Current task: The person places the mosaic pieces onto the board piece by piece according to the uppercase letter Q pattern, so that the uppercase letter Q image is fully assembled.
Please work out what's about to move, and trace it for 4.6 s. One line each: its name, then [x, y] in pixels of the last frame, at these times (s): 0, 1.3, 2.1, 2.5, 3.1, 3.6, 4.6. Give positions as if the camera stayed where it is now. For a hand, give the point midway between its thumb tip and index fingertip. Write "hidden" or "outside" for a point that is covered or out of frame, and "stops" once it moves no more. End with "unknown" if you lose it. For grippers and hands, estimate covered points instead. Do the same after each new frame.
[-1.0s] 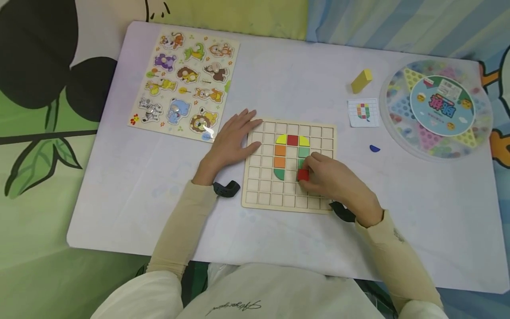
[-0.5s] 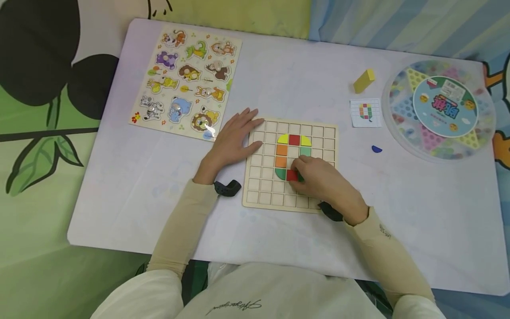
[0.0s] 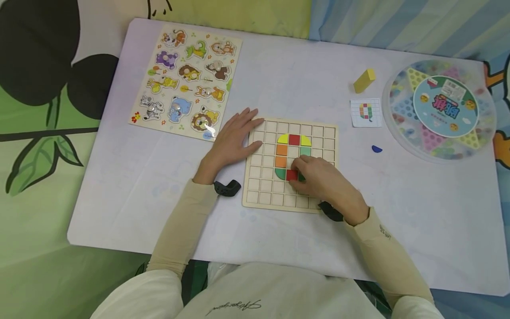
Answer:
blue semicircle mosaic piece: [377, 149] hidden [377, 149] [376, 150] [372, 155] [368, 158] hidden
right hand: [290, 178] [369, 154] [377, 154] [375, 155] [372, 160] [367, 164] unknown

